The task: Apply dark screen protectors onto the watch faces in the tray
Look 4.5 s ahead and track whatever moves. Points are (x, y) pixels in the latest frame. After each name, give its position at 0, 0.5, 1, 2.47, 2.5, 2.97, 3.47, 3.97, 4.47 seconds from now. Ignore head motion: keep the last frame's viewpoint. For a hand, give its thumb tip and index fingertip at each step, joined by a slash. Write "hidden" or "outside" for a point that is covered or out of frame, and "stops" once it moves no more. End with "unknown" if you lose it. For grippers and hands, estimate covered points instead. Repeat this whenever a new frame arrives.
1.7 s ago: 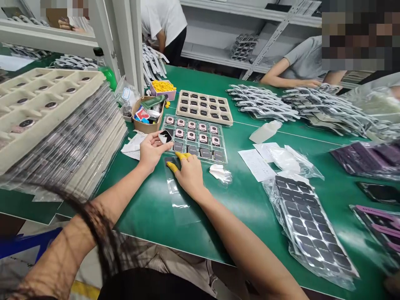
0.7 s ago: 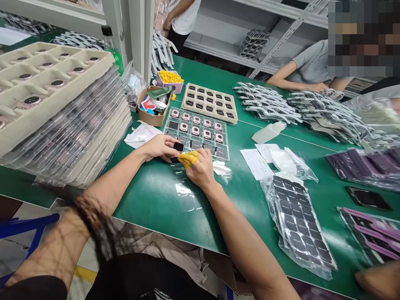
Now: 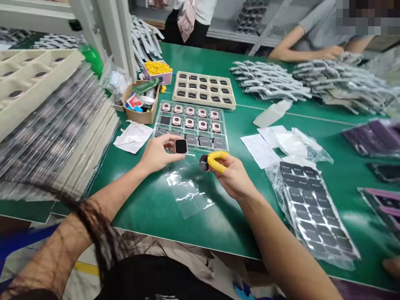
pink smartwatch body: (181, 147) (194, 166) (194, 167) (189, 151) (187, 146) (163, 116) (165, 117) stops
pink smartwatch body: (177, 121) (177, 121) (177, 121) (177, 121) (177, 121) (177, 121) (177, 117) (189, 158) (187, 150)
dark screen protector: (204, 163) (199, 165) (197, 166) (188, 151) (187, 146) (179, 135) (172, 126) (166, 117) (166, 117)
left hand: (182, 159)/(183, 143) (196, 177)/(198, 161) (196, 177)/(198, 161) (198, 160)/(186, 143) (197, 156)/(186, 139) (167, 117)/(162, 103) (176, 120)/(179, 117) (208, 172)/(193, 158) (202, 160)/(186, 144)
right hand: (206, 161)/(207, 162) (200, 164)/(202, 163) (196, 163)/(199, 163) (198, 159)/(197, 148) (196, 159)/(195, 149) (187, 171)/(182, 165) (186, 171)/(181, 165) (199, 164)/(190, 162) (204, 161)/(208, 156)

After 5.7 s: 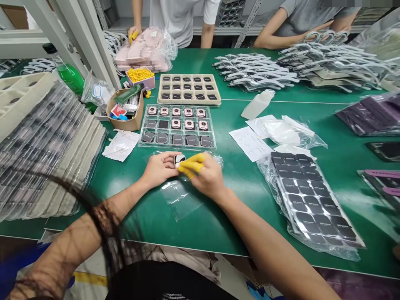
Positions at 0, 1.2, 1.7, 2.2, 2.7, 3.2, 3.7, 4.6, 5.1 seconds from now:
pink smartwatch body: (179, 161) (181, 178) (159, 137) (182, 165) (181, 164) (186, 169) (187, 170) (177, 155) (162, 116)
small white wiping cloth: (183, 166) (210, 153) stops
clear sheet of dark screen protectors: hidden (329, 189) (230, 165) (167, 190) stops
dark screen protector: hidden hidden hidden (186, 212) (189, 215) (188, 170) (188, 169) (175, 155) hidden
left hand: (184, 175)/(182, 156) (180, 187)/(184, 173) (169, 148)/(158, 130) (191, 176)/(184, 159) (188, 176)/(184, 161) (188, 179)/(191, 163) (189, 179)/(191, 164) (187, 167)/(177, 151) (170, 118)/(164, 107)
right hand: (182, 158)/(180, 157) (330, 173)/(337, 170) (244, 157)/(246, 157) (185, 213)/(181, 198) (194, 209)/(199, 214) (187, 165)/(192, 164) (187, 163)/(192, 164) (183, 174)/(183, 154) (173, 190)/(168, 173)

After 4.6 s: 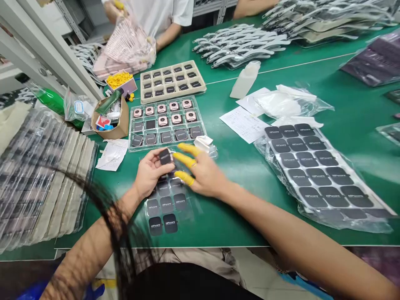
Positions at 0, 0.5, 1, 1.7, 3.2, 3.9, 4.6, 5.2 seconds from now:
pink smartwatch body: (164, 156) (146, 119) (148, 121) (151, 124) stops
pink smartwatch body: (163, 121) (163, 121) (166, 131) (166, 159) (175, 166) (172, 165) (172, 162) (176, 165)
dark screen protector: (164, 156) hidden hidden (151, 124) stops
dark screen protector: (170, 223) (170, 223) (170, 223) (170, 223) hidden (160, 217) (168, 166) (175, 165)
left hand: (175, 167)/(165, 152) (155, 119)/(147, 109) (168, 125)/(170, 128) (176, 161)/(166, 153) (179, 178)/(176, 163) (179, 177)/(174, 163) (180, 175)/(178, 159) (181, 176)/(182, 158)
right hand: (175, 174)/(172, 153) (169, 192)/(162, 175) (186, 162)/(180, 152) (192, 160)/(190, 154) (172, 210)/(167, 205) (175, 208)/(162, 209) (173, 171)/(181, 167) (172, 165)/(182, 160)

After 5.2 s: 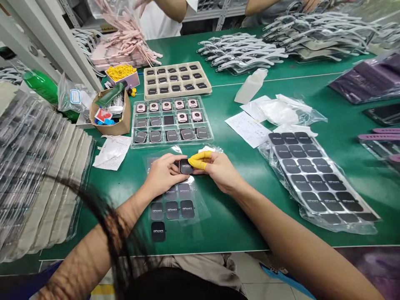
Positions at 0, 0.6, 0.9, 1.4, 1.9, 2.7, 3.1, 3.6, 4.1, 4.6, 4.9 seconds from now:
pink smartwatch body: (184, 167) (184, 167) (182, 166) (168, 117) (169, 119) stops
pink smartwatch body: (182, 118) (182, 118) (182, 118) (182, 118) (182, 115) (185, 177) (178, 165) (181, 165) stops
small white wiping cloth: (208, 153) (208, 153) (208, 153) (208, 153) (208, 153) (208, 153) (208, 153) (184, 161) (212, 155) stops
dark screen protector: (186, 167) (185, 167) (182, 166) (168, 117) (169, 119) stops
dark screen protector: (158, 232) (158, 232) (158, 232) (158, 232) (158, 232) (158, 232) (158, 232) (158, 232) (159, 208) (159, 221) (158, 214)
left hand: (188, 178)/(189, 159) (188, 178)/(188, 161) (191, 177)/(185, 160) (170, 128)/(164, 116) (181, 117)/(181, 120) (204, 173)/(190, 179) (186, 155)/(178, 159) (189, 178)/(185, 161) (189, 177)/(182, 161) stops
right hand: (184, 166)/(190, 162) (183, 163)/(189, 161) (183, 176)/(180, 162) (173, 198)/(167, 177) (176, 192)/(170, 177) (193, 179)/(186, 176) (218, 144)/(219, 141) (186, 155)/(186, 154) (165, 212)/(155, 203) (164, 217)/(151, 215) (169, 207)/(154, 206)

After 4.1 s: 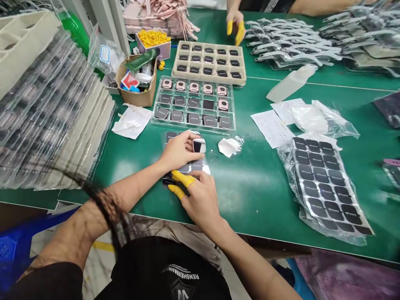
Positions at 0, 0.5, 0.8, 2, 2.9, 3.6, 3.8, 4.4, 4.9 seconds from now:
pink smartwatch body: (199, 146) (198, 141) (198, 143) (199, 142) (206, 152) (206, 153) (205, 153) (204, 151) (197, 118)
dark screen protector: (169, 180) (168, 190) (167, 184) hidden (211, 149) (210, 151) (210, 150) (204, 150) (198, 118)
left hand: (203, 158)/(200, 142) (203, 154)/(199, 139) (203, 155)/(199, 139) (208, 155)/(201, 138) (207, 163)/(208, 146) (207, 163)/(210, 148) (206, 163)/(210, 148) (207, 162)/(207, 146) (212, 126)/(203, 111)
right hand: (173, 185)/(167, 173) (173, 188)/(163, 182) (178, 180)/(166, 176) unknown

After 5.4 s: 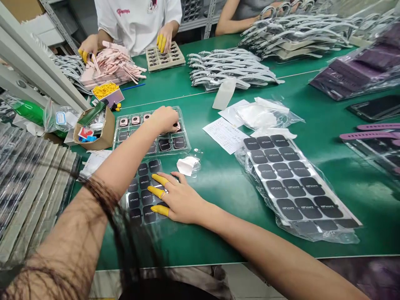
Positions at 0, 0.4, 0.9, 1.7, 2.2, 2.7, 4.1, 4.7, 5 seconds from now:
pink smartwatch body: (156, 140) (162, 132) stops
pink smartwatch body: (176, 126) (155, 180) (143, 173) (147, 173) (149, 175) (146, 175) (152, 178) (150, 177) (144, 170)
small white wiping cloth: (186, 165) (186, 165) (186, 165) (160, 167) (182, 160) (182, 160) (182, 160) hidden hidden
dark screen protector: (156, 140) (162, 132) stops
dark screen protector: (163, 210) (163, 210) (163, 210) (163, 210) (163, 207) (155, 212) (152, 179) (154, 176) (147, 170)
left hand: (176, 129)/(176, 128) (166, 186)/(164, 181) (152, 181)/(148, 168) (156, 187)/(154, 169) (157, 187)/(153, 170) (155, 185)/(152, 169) (157, 188)/(159, 170) (157, 189)/(155, 171) (150, 181)/(145, 165)
right hand: (151, 211)/(149, 194) (168, 182)/(158, 180) (200, 154)/(206, 145) (150, 173)/(152, 172) (165, 205)/(163, 193) (158, 202)/(161, 202) (147, 177)/(157, 171) (151, 189)/(152, 172) (153, 181)/(153, 167)

